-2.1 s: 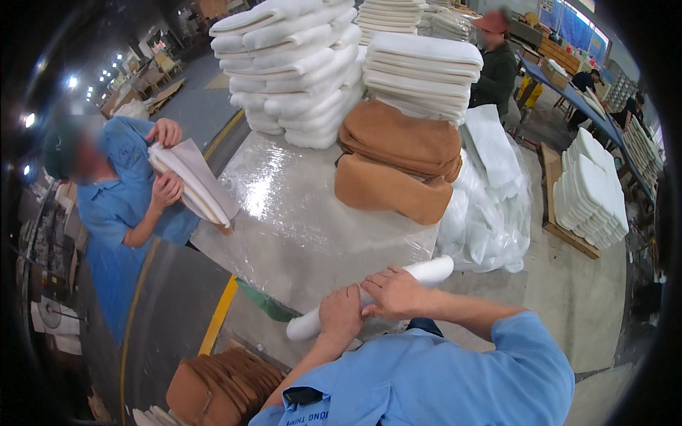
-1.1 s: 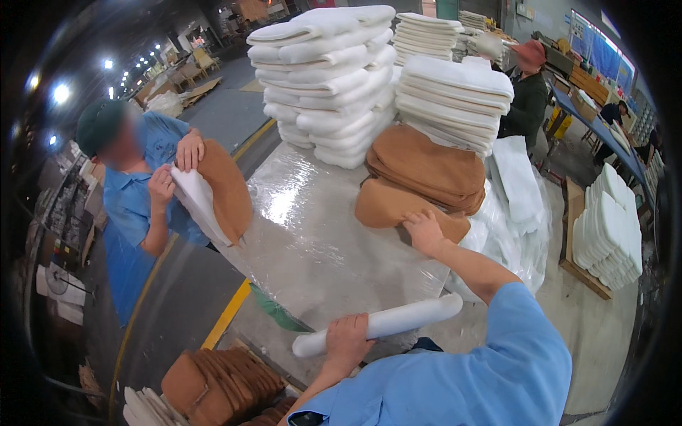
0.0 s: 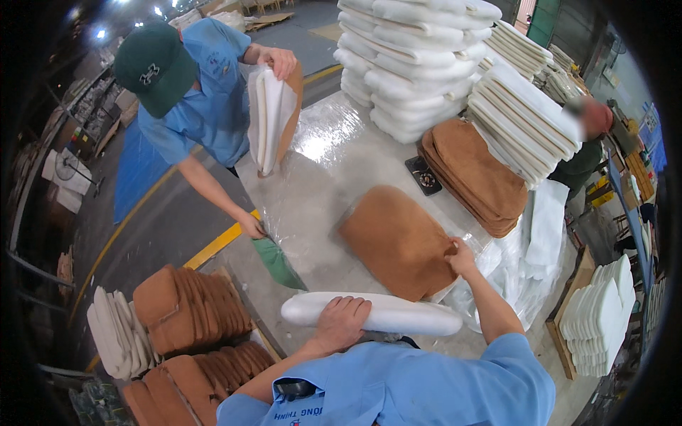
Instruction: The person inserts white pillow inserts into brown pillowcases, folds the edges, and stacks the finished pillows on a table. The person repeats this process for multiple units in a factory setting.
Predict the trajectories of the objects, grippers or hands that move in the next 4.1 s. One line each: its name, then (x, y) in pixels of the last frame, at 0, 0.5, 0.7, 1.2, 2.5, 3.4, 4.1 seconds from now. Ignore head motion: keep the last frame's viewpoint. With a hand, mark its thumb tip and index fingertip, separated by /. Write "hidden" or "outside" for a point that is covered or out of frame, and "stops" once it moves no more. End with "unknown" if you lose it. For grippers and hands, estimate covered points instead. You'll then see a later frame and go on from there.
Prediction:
brown pillowcase: (399, 243) (414, 238) (416, 241) (419, 253) (394, 242) (400, 221) (420, 236)
left hand: (361, 329)/(368, 305) (362, 331)/(367, 307) (364, 326)/(367, 308) (365, 321)/(370, 308) (339, 238)/(331, 239) (368, 176)/(370, 169) (400, 225)/(418, 215)
right hand: (443, 254)/(450, 236) (412, 233)/(412, 221) (384, 221)/(379, 212) (364, 203)/(375, 202) (457, 276)/(456, 272) (465, 274)/(462, 270) (453, 226)/(454, 213)

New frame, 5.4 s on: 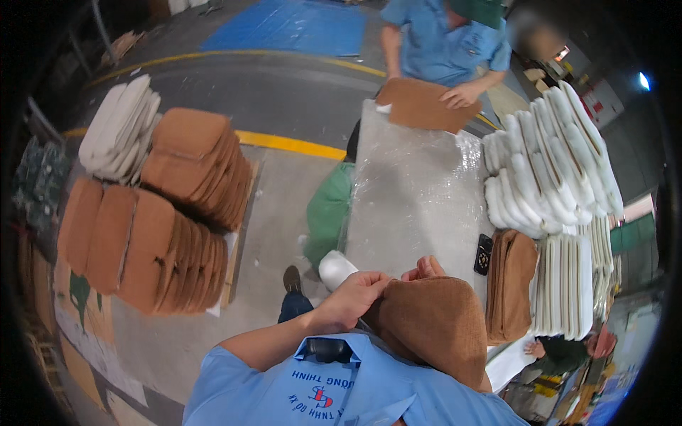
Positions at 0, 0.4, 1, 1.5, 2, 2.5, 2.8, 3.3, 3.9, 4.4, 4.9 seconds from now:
brown pillowcase: (432, 323) (428, 325) (423, 317) (390, 293) (370, 288) (365, 305) (362, 312) (383, 305) (378, 304) (401, 331) (403, 358)
left hand: (392, 280)/(397, 290) (373, 274)/(380, 277) (354, 295)/(371, 287) (325, 263)/(336, 260) (321, 260)/(330, 259) (320, 268)/(323, 259) (324, 272)/(332, 254) (336, 255)/(343, 248) (325, 266)/(334, 261) (433, 355)/(452, 352) (389, 379)/(401, 377)
right hand: (419, 257)/(414, 272) (393, 294)/(390, 304) (376, 272)/(371, 285) (340, 249)/(344, 252) (341, 243)/(334, 243) (380, 255)/(377, 252) (443, 388)/(445, 347) (447, 350)/(450, 343) (422, 371)/(436, 361) (407, 384)/(407, 378) (395, 368)/(389, 349)

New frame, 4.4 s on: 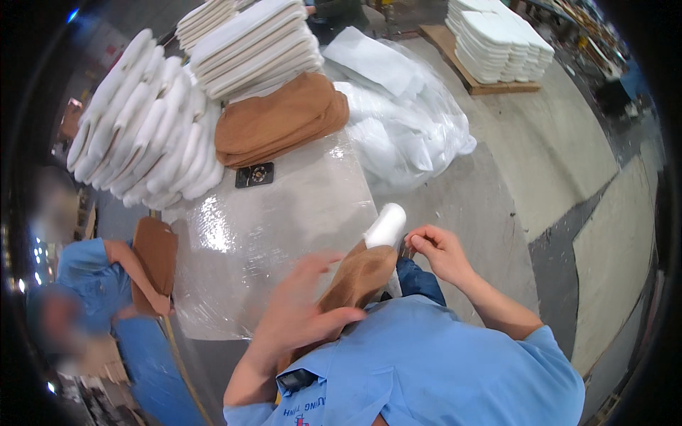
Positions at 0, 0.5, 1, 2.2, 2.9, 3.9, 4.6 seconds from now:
brown pillowcase: (352, 285) (372, 302) (375, 303) (364, 321) (340, 315) (341, 310) (347, 307)
left hand: (350, 293)/(340, 264) (386, 355)/(379, 345) (391, 359)/(385, 351) (364, 297)/(366, 290) (382, 296)/(377, 291) (388, 288)/(383, 291) (395, 279)/(383, 272)
right hand: (411, 241)/(405, 244) (395, 272)/(377, 285) (369, 238)/(358, 242) (397, 282)/(378, 294) (386, 289)/(391, 280) (387, 295)/(381, 289) (383, 285)/(372, 282)

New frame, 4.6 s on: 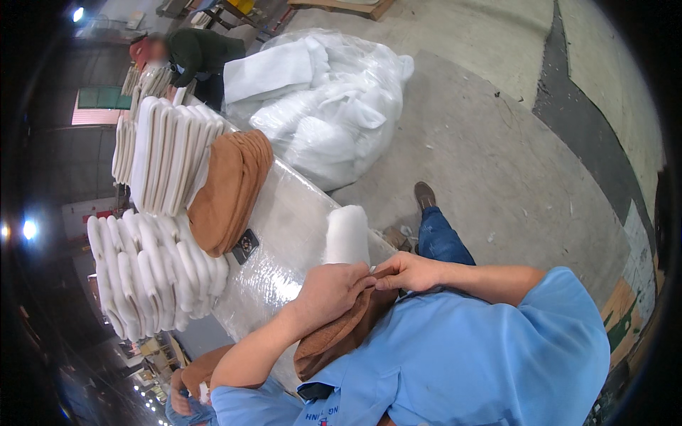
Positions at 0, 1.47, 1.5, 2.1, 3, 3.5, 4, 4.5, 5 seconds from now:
white pillow insert: (346, 239) (347, 202) (348, 202) (372, 217) (374, 223) (375, 227) (376, 220) (371, 222) (376, 209)
brown pillowcase: (346, 328) (341, 263) (340, 263) (369, 278) (402, 280) (394, 282) (394, 277) (386, 281) (393, 281)
left hand: (373, 282)/(361, 280) (349, 212)/(353, 219) (349, 210)/(353, 219) (372, 217)/(374, 229) (389, 201)/(390, 221) (365, 251)/(364, 259) (355, 243)/(359, 249) (350, 266)/(355, 274) (333, 298)/(340, 300)
right hand: (373, 287)/(365, 288) (357, 206)/(359, 216) (359, 206)/(361, 217) (382, 219)/(384, 228) (394, 202)/(386, 220) (386, 194)/(377, 217) (385, 196)/(379, 222) (372, 201)/(368, 228) (377, 208)/(375, 218)

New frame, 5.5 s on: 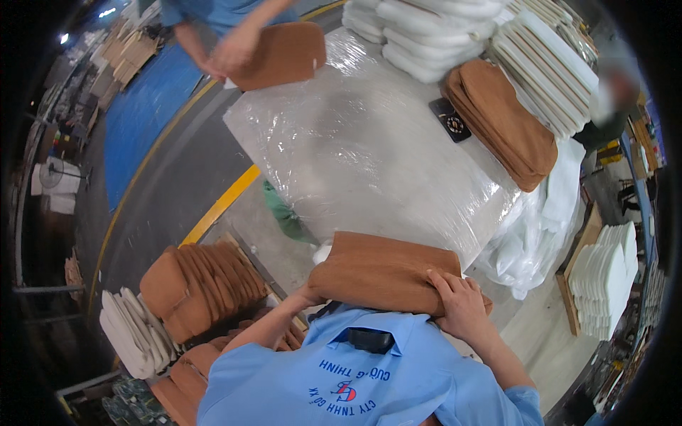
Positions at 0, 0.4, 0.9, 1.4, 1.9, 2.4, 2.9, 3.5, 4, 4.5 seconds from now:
white pillow insert: (323, 253) (388, 159) (445, 220) (480, 264) (466, 272) (460, 279) (450, 285) (474, 302) (466, 303) (458, 307)
brown pillowcase: (389, 275) (452, 223) (472, 210) (417, 264) (409, 273) (411, 287) (416, 297) (437, 316) (437, 315) (431, 319)
left hand: (338, 286)/(340, 284) (398, 217)/(405, 220) (471, 163)/(467, 175) (425, 244)/(416, 251) (438, 262)/(430, 266) (448, 271)/(443, 276) (451, 268)/(445, 269) (473, 288)/(465, 288) (473, 289)/(465, 287) (469, 296)/(462, 293)
right hand: (436, 313)/(435, 274) (472, 279)/(479, 252) (436, 277)/(452, 254) (466, 277)/(460, 280) (456, 286)/(453, 280) (457, 293)/(447, 274) (445, 283)/(431, 283) (466, 309)/(452, 293) (461, 307)/(453, 293) (449, 305)/(443, 296)

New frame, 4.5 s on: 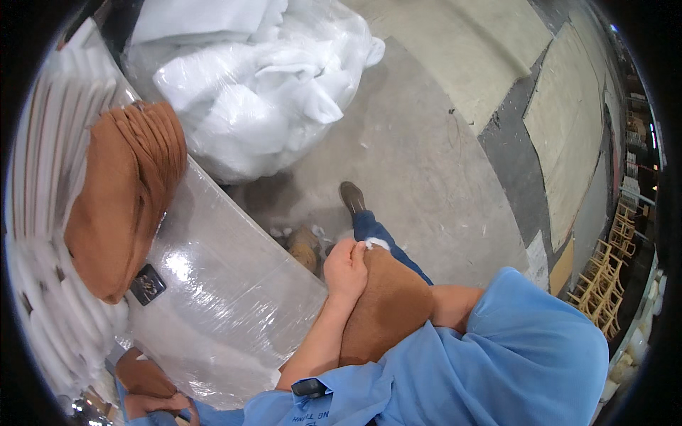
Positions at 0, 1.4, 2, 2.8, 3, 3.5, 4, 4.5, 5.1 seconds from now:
white pillow insert: (376, 244) (362, 250) hidden hidden hidden hidden hidden hidden hidden
brown pillowcase: (382, 306) (368, 316) (380, 313) (379, 312) (382, 312) (367, 311) (387, 312) (363, 315) (376, 318)
left hand: (360, 244)/(356, 253) (358, 257)/(357, 266) (364, 248)/(357, 265) (361, 245)/(359, 254) (359, 245)/(356, 254) (356, 234)/(352, 239) (374, 217)/(371, 220) (345, 230)/(337, 229) (350, 232)/(344, 226)
right hand: (373, 247)/(360, 252) (372, 248)/(376, 247) (364, 252)/(368, 256) (362, 246)/(363, 256) (362, 250)/(361, 262) (384, 261)/(365, 273) (386, 254)/(365, 269) (362, 229)/(352, 254) (358, 247)/(361, 264)

